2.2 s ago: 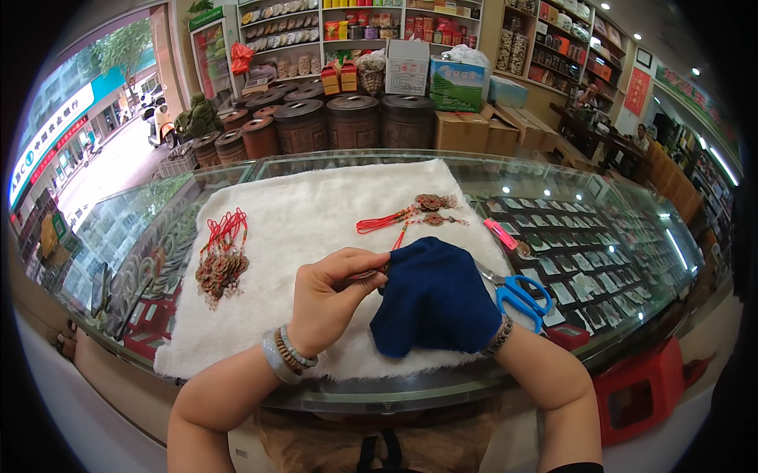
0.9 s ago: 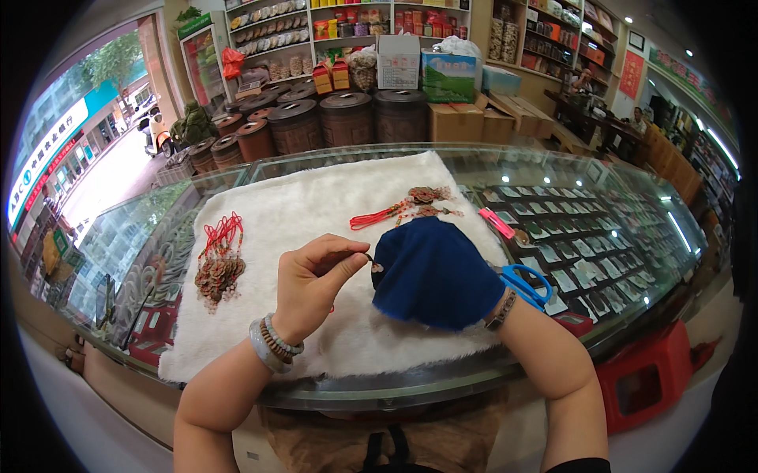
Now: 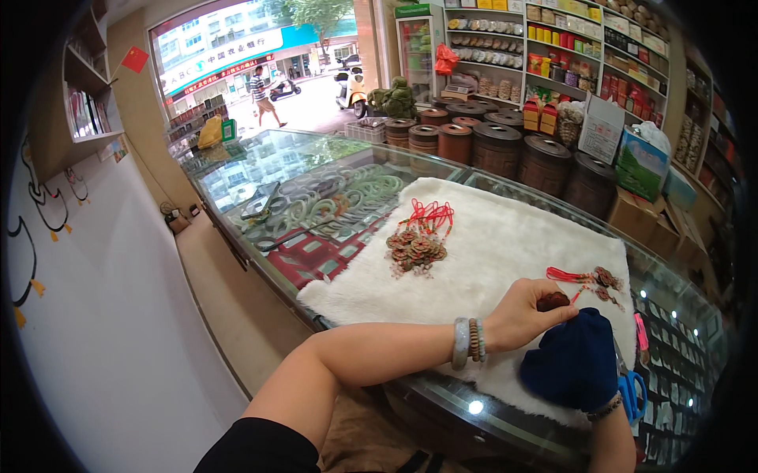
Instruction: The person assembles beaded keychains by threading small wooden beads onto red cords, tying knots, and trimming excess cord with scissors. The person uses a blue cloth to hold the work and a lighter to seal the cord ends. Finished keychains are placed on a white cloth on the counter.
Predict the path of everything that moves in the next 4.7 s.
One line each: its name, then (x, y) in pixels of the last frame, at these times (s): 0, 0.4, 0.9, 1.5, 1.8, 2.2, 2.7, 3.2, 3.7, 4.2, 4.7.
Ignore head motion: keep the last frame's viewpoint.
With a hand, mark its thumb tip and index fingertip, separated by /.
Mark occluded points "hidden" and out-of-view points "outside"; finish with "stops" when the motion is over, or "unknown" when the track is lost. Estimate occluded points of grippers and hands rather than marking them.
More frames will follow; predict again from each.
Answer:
dark blue cloth: (573, 361) (573, 358) (579, 357) (603, 344) (574, 364) (571, 364) (577, 355) (575, 354) (577, 359) (578, 358) (586, 348)
wooden pendant keychain with red cord: (552, 302) (550, 295) (557, 289) (558, 335) (537, 346) (537, 348) (544, 325) (538, 332) (558, 320) (563, 314) (560, 306)
left hand: (572, 314)/(564, 314) (568, 307)/(564, 306) (559, 284)/(561, 287) (562, 324)/(561, 330) (560, 333)/(539, 342) (559, 330)/(539, 323) (553, 282)/(548, 260) (551, 319)/(553, 312) (553, 319)/(566, 314) (558, 316)/(565, 312) (558, 295)/(562, 301)
right hand: (540, 359)/(556, 360) (540, 357)/(545, 349) (546, 355)/(559, 349) (561, 333)/(577, 339) (541, 345)/(544, 342) (540, 353)/(542, 351) (546, 344)/(553, 346) (541, 338)/(550, 341) (543, 344)/(550, 345) (544, 343)/(550, 343) (553, 338)/(570, 339)

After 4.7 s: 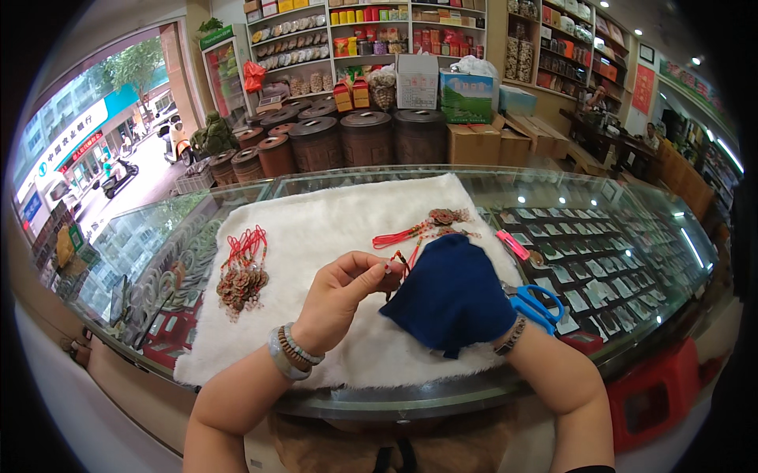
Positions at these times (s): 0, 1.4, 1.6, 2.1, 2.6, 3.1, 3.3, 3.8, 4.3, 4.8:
dark blue cloth: (451, 294) (453, 303) (454, 304) (449, 307) (450, 305) (450, 305) (451, 305) (451, 303) (441, 312) (441, 312)
wooden pendant keychain with red cord: (390, 274) (390, 309) (387, 312) (387, 315) (387, 314) (388, 313) (389, 313) (387, 309) (376, 303) (387, 292)
left hand: (380, 267)/(391, 268) (396, 292)/(399, 263) (395, 291)/(398, 270) (395, 290)/(396, 271) (395, 286)/(396, 270) (394, 287)/(396, 271) (396, 291)/(398, 272) (390, 283)/(389, 262) (394, 290)/(395, 273) (406, 286)/(406, 273)
right hand: (409, 303)/(428, 295) (406, 310)/(414, 304) (410, 312)/(416, 307) (403, 310)/(416, 307) (402, 311)/(410, 304) (401, 312)/(411, 305) (402, 316)/(412, 308) (405, 313)/(416, 308) (398, 329)/(410, 326) (394, 322)/(405, 316)

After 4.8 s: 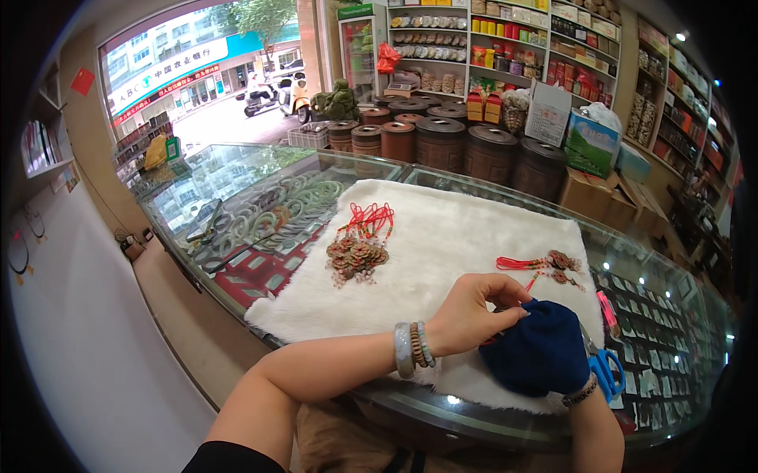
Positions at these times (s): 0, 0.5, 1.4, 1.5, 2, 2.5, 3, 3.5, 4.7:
dark blue cloth: (539, 348) (543, 349) (563, 330) (539, 350) (547, 349) (550, 347) (556, 331) (534, 345) (537, 349)
wooden pendant keychain with red cord: (501, 312) (498, 316) (488, 298) (503, 315) (491, 287) (487, 284) (463, 261) (499, 305) (511, 277)
left hand: (521, 313)/(524, 301) (508, 317)/(526, 306) (493, 291)/(505, 291) (505, 308)/(517, 304) (494, 287)/(509, 279) (491, 282)/(504, 279) (471, 240)/(486, 224) (503, 290)/(520, 262) (510, 268)/(525, 275)
right hand: (495, 342)/(506, 340) (501, 345)/(504, 349) (523, 324)/(524, 321) (504, 343)/(508, 333) (506, 361)/(513, 360) (510, 364)/(506, 359) (526, 320)/(532, 306) (494, 343)/(502, 342) (496, 359)/(513, 358)

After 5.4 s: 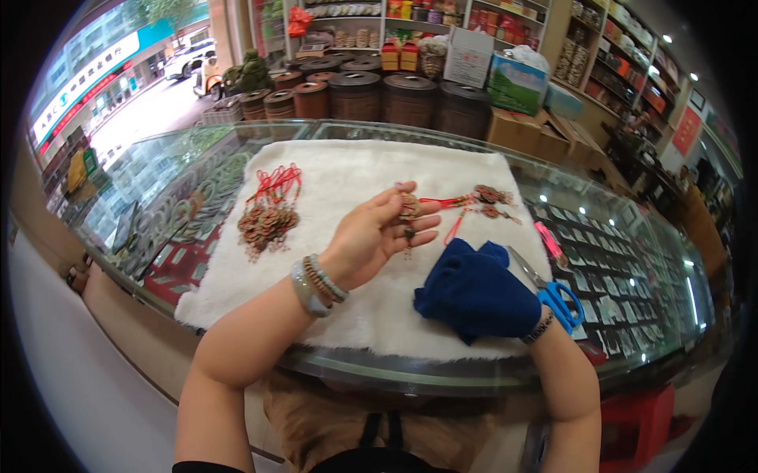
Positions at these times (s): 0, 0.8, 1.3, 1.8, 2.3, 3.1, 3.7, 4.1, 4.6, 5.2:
dark blue cloth: (477, 291) (476, 291) (476, 289) (476, 289) (554, 245) (614, 222) (585, 220) (524, 270) (508, 291) (495, 287)
wooden pendant keychain with red cord: (406, 209) (405, 213) (405, 215) (396, 206) (237, 196) hidden hidden hidden hidden hidden
wooden pendant keychain with red cord: (490, 212) (490, 212) (490, 212) (490, 212) (490, 212) (490, 212) (488, 205) (482, 260) (478, 245) (451, 254)
left hand: (396, 191)/(416, 186) (403, 213)/(413, 181) (407, 220)/(404, 171) (393, 178)/(383, 153) (246, 170)/(249, 145) (440, 205)/(443, 200) (468, 209)/(469, 205) (473, 228)/(494, 217) (458, 236)/(468, 204) (453, 255)/(472, 221)
right hand: (445, 317)/(435, 308) (442, 315)/(434, 312) (443, 315)/(429, 310) (443, 314)/(432, 303) (546, 238)/(567, 220) (614, 213)/(621, 211) (569, 175)/(572, 171) (488, 241)/(489, 220) (469, 265)/(459, 253) (475, 250)/(467, 247)

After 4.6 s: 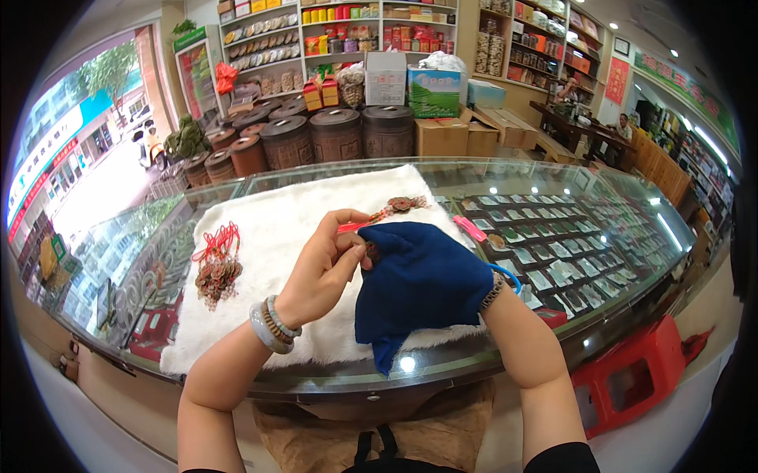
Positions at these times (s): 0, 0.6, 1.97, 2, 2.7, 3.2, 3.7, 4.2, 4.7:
dark blue cloth: (420, 284) (412, 284) (414, 286) (412, 286) (412, 288) (420, 276) (411, 280) (405, 285) (412, 280)
wooden pendant keychain with red cord: (368, 251) (357, 265) hidden hidden hidden (376, 237) (374, 245) (369, 248) (360, 259)
left hand: (362, 249)/(365, 220) (366, 266)/(374, 232) (353, 244)/(381, 229) (358, 244)/(384, 229) (379, 254)/(392, 234) (371, 240)/(383, 219) (375, 242)/(383, 225) (372, 258)/(381, 228) (359, 278)/(365, 213)
right hand: (375, 270)/(367, 263) (383, 257)/(379, 256) (383, 290)/(374, 277) (384, 288)/(375, 274) (380, 291)/(383, 277) (386, 272)/(381, 257) (379, 270)/(379, 246) (374, 272)/(373, 258) (375, 286)/(377, 269)

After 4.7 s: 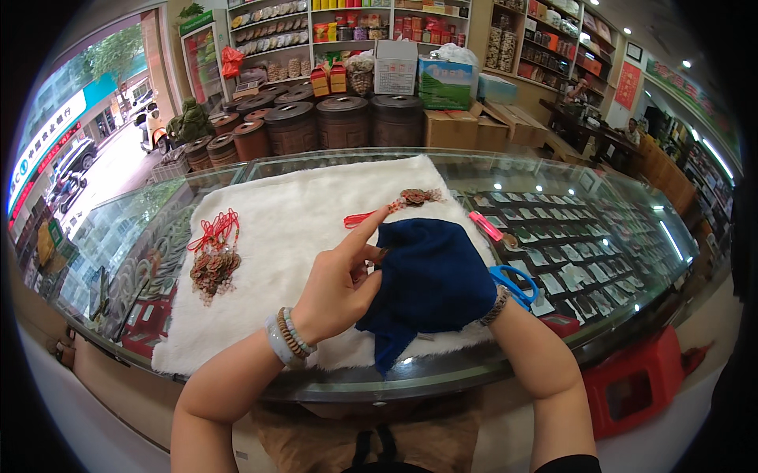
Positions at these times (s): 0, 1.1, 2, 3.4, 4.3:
wooden pendant keychain with red cord: (374, 257) (373, 244) (353, 231) (356, 253) (378, 250)
left hand: (370, 276)/(380, 205) (381, 252)/(387, 244) (357, 221)/(363, 231) (379, 254)/(385, 244) (375, 256)/(376, 244)
right hand: (388, 286)/(391, 267) (387, 286)/(392, 275) (398, 290)/(402, 281) (392, 261)/(393, 246) (377, 290)/(386, 272)

